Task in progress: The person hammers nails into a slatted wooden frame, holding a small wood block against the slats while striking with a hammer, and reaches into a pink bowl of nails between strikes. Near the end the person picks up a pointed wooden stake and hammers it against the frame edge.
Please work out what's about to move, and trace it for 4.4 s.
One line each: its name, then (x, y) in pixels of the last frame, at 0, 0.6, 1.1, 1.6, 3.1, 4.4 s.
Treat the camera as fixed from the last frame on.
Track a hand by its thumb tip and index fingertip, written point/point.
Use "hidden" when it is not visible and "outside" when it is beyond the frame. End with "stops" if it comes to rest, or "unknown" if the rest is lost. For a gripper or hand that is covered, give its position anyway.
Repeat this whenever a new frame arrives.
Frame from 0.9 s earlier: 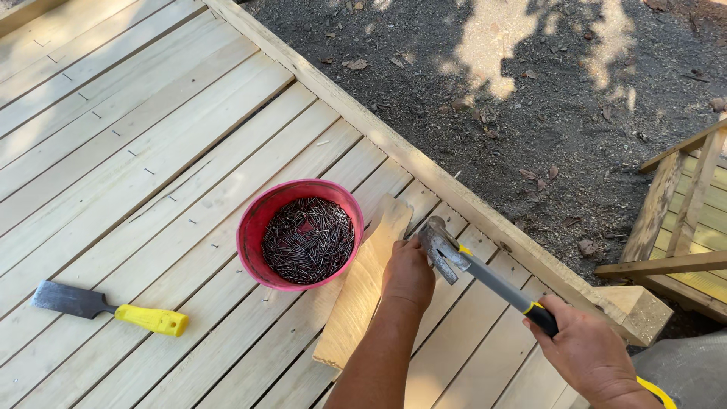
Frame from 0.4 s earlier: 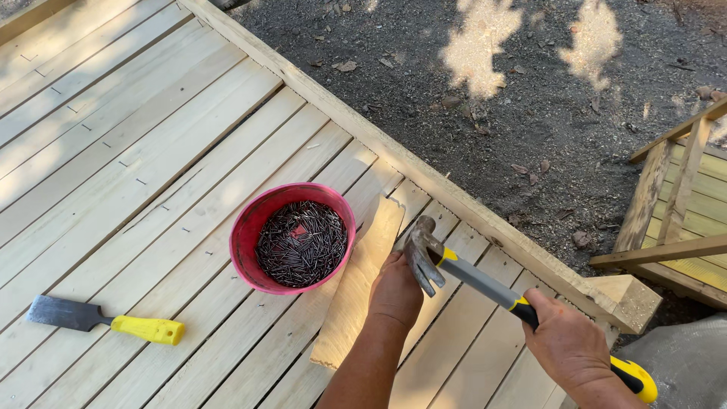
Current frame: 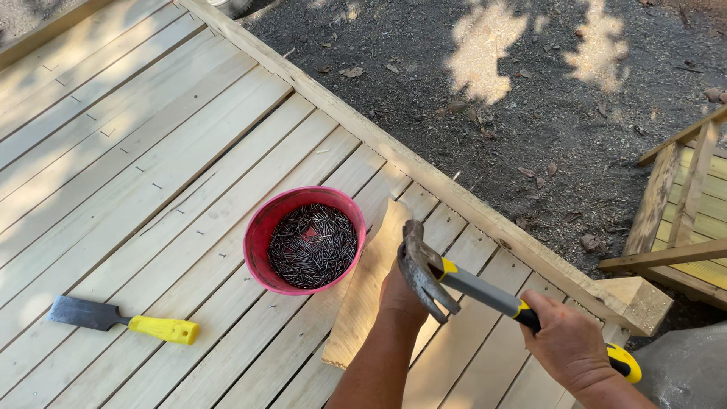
claw hammer with yellow and grey handle: (500, 300) (514, 269) (508, 269) (502, 258) (495, 283) (491, 275)
pink bowl of nails: (306, 240) (306, 240) (312, 237) (316, 236) (256, 164) (256, 164)
pointed wooden block: (366, 284) (366, 284) (366, 284) (366, 284) (366, 255) (367, 260)
left hand: (422, 272)/(427, 262) (408, 296)/(414, 294) (360, 276)/(365, 276) (345, 268)/(337, 270) (381, 299)/(389, 250) (399, 300)/(392, 247)
right hand: (520, 313)/(528, 300) (526, 304)/(538, 297) (509, 306)/(524, 296) (503, 309)/(519, 312) (487, 319)/(502, 324) (486, 318)/(505, 331)

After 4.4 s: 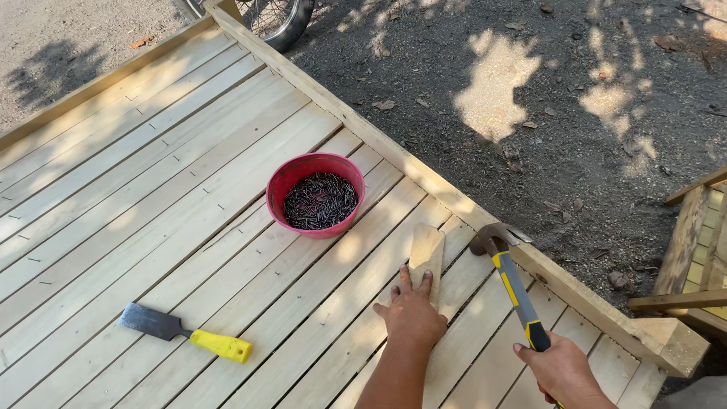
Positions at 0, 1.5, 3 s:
claw hammer with yellow and grey handle: (523, 306) (428, 244) (436, 303)
pointed wooden block: (419, 286) (341, 288) outside
left hand: (436, 325)/(429, 274) (370, 295)/(365, 275) outside
right hand: (517, 349)/(536, 362) (421, 270)/(438, 272) (436, 348)/(451, 355)

